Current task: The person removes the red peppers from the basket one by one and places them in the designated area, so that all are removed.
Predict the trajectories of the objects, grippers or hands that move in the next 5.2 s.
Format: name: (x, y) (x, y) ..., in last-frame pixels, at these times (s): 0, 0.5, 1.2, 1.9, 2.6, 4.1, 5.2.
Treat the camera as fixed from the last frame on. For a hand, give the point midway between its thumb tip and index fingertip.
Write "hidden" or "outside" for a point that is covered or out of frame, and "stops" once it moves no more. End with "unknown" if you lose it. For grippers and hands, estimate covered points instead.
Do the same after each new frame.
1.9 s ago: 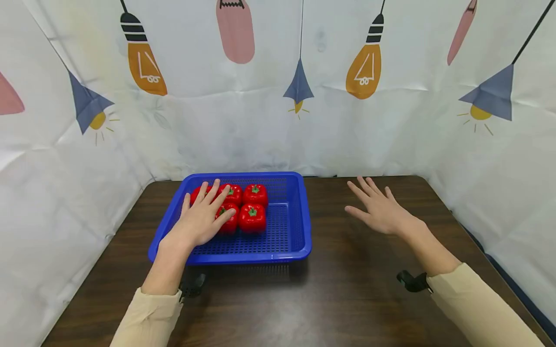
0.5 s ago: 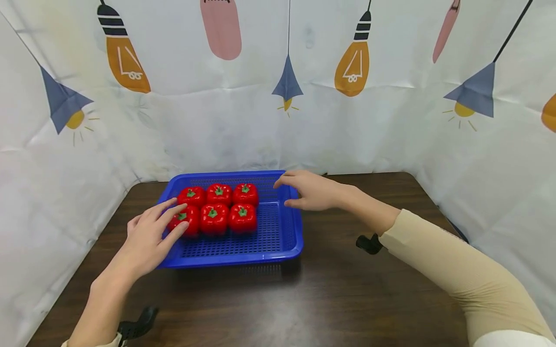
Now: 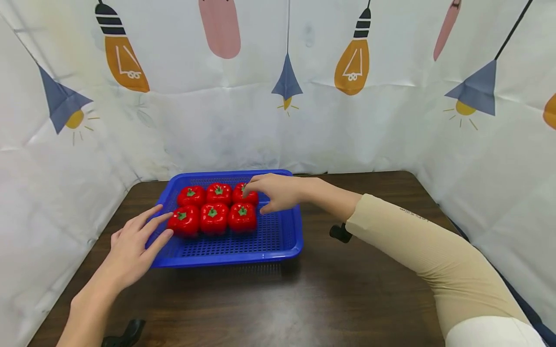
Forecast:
red bell pepper: (242, 218) (242, 218) (240, 219) (240, 220) (241, 221) (283, 190) (315, 191)
left hand: (159, 225) (144, 232) (141, 241) stops
right hand: (242, 207) (232, 216) (232, 221) (230, 223) (232, 223) (275, 189) (310, 190)

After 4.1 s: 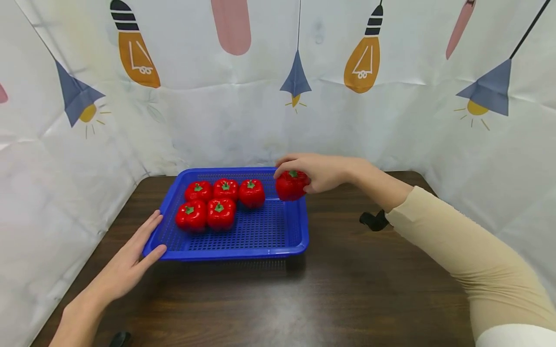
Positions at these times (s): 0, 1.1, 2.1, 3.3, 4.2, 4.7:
red bell pepper: (292, 185) (323, 187) (321, 195) (315, 192) stops
right hand: (282, 185) (318, 187) (317, 195) (311, 178) (265, 179) (243, 193)

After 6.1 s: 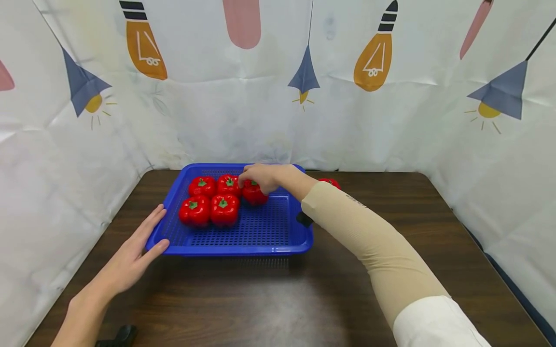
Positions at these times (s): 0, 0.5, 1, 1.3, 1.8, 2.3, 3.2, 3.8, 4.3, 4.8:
red bell pepper: (255, 192) (256, 190) (266, 182) (279, 173) (305, 168) (331, 171) (359, 177) (359, 191) (356, 193) (355, 194)
right hand: (243, 188) (246, 185) (256, 179) (271, 173) (299, 167) (325, 170) (354, 178) (353, 189) stops

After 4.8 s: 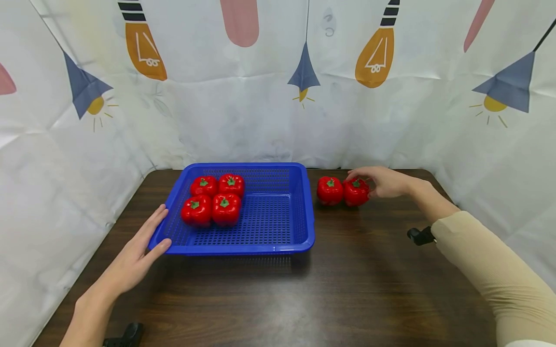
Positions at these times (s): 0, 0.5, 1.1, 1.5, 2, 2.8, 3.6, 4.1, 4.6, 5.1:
red bell pepper: (226, 209) (226, 209) (226, 209) (226, 209) (226, 209) (226, 209) (226, 211) (229, 213) (233, 209) (241, 200)
right hand: (352, 189) (350, 179) (320, 167) (293, 168) (258, 183) (220, 208) (215, 216) (217, 219) (222, 212) (231, 202)

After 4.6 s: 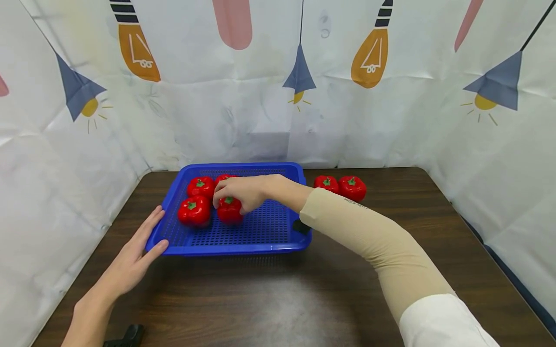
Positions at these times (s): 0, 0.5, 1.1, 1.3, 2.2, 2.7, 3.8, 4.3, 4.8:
red bell pepper: (230, 209) (238, 200) (260, 191) (271, 189) (330, 175) (359, 173) (382, 183) (378, 190) (376, 192)
right hand: (219, 212) (228, 202) (251, 194) (263, 193) (327, 180) (356, 178) (381, 184) (375, 190) (375, 192)

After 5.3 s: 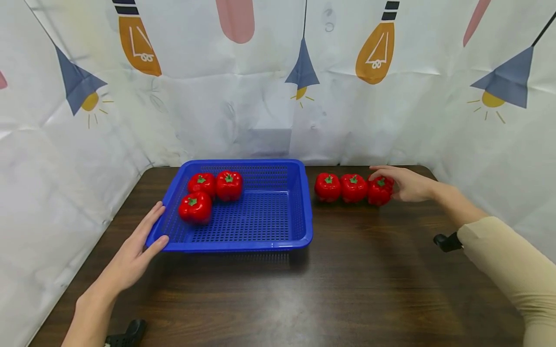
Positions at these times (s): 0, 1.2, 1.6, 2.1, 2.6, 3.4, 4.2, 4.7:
right hand: (377, 190) (367, 176) (348, 165) (313, 158) (272, 166) (232, 181) (219, 187) (217, 188)

